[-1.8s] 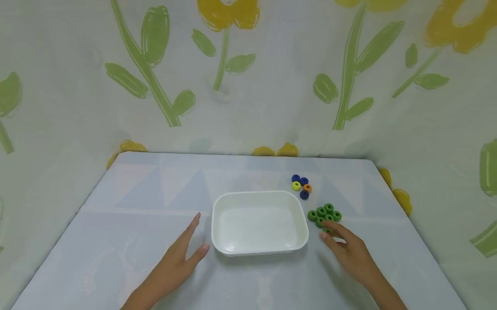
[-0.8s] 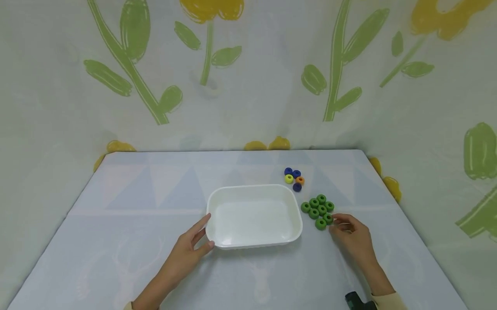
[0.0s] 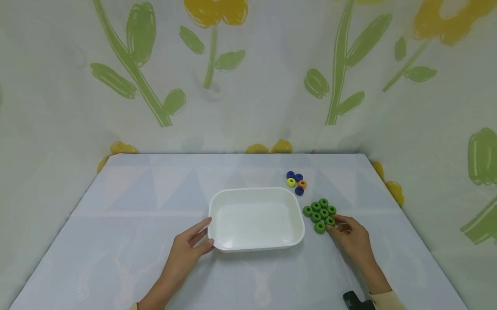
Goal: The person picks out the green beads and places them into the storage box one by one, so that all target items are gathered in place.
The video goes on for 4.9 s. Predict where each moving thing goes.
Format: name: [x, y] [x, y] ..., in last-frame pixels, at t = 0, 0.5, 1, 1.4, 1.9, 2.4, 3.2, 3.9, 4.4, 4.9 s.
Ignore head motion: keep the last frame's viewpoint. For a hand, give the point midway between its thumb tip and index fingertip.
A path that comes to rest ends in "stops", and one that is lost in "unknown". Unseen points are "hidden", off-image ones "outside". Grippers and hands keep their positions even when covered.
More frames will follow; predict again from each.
green bead: [330, 221] [330, 222] [330, 208] [292, 207] [255, 220] [240, 234] [224, 240] stops
right hand: [330, 222] [330, 221] [329, 209] [292, 210] [252, 224] [237, 239] [223, 243] [255, 222] [318, 219] [322, 229]

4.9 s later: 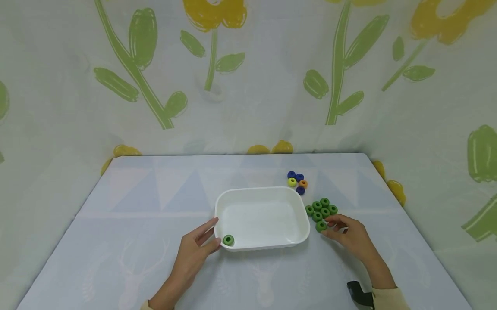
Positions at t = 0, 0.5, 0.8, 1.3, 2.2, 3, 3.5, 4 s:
green bead: [322, 226] [321, 226] [321, 226] [324, 222] [258, 215] [239, 224] [230, 223] [228, 228]
right hand: [323, 228] [320, 230] [320, 229] [322, 224] [256, 219] [237, 227] [230, 225] [229, 229]

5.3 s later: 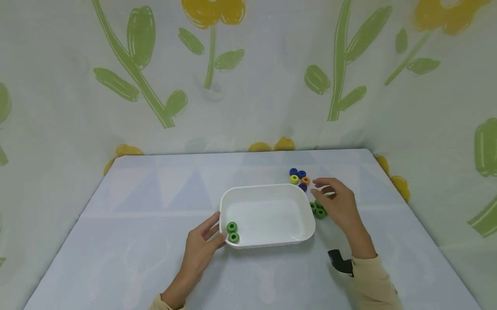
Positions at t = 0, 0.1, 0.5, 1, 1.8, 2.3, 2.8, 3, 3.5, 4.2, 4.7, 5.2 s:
green bead: [335, 206] [335, 206] [335, 206] [335, 206] [335, 205] [335, 201] [305, 194] [286, 196] [257, 207] [243, 219] [233, 217] [230, 218]
right hand: [312, 187] [324, 190] [338, 206] [339, 208] [335, 207] [335, 202] [306, 195] [287, 199] [256, 211] [243, 222] [236, 219] [234, 220]

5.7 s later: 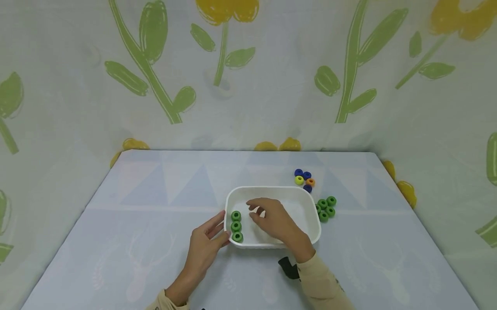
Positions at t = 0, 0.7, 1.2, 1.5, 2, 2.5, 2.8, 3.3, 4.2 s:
green bead: [330, 212] [330, 212] [330, 212] [330, 212] [330, 211] [330, 210] [330, 209] [332, 209] [292, 201]
right hand: [247, 211] [322, 201] [332, 213] [334, 213] [333, 214] [332, 214] [331, 212] [333, 211] [292, 205]

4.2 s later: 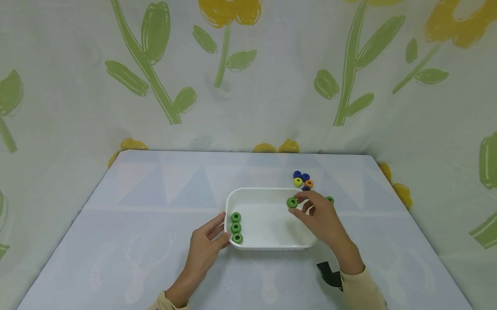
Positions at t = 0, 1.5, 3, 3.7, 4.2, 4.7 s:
green bead: [292, 202] [248, 237] stops
green bead: [322, 218] [322, 218] [322, 218] [323, 217] [325, 216] [327, 207]
right hand: [292, 206] [243, 237] [323, 214] [321, 219] [323, 219] [327, 208]

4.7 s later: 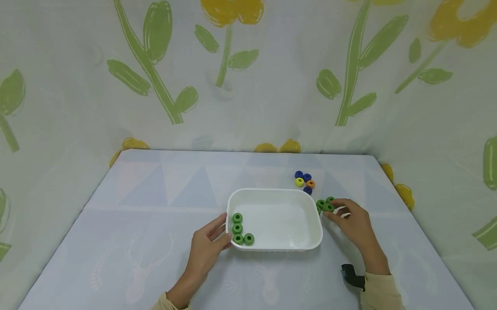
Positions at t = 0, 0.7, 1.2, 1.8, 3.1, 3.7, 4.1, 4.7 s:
green bead: [328, 208] [297, 209] [271, 223] [254, 226] [247, 229] stops
right hand: [328, 209] [296, 212] [268, 226] [254, 229] [290, 210] [329, 206] [332, 206] [330, 201]

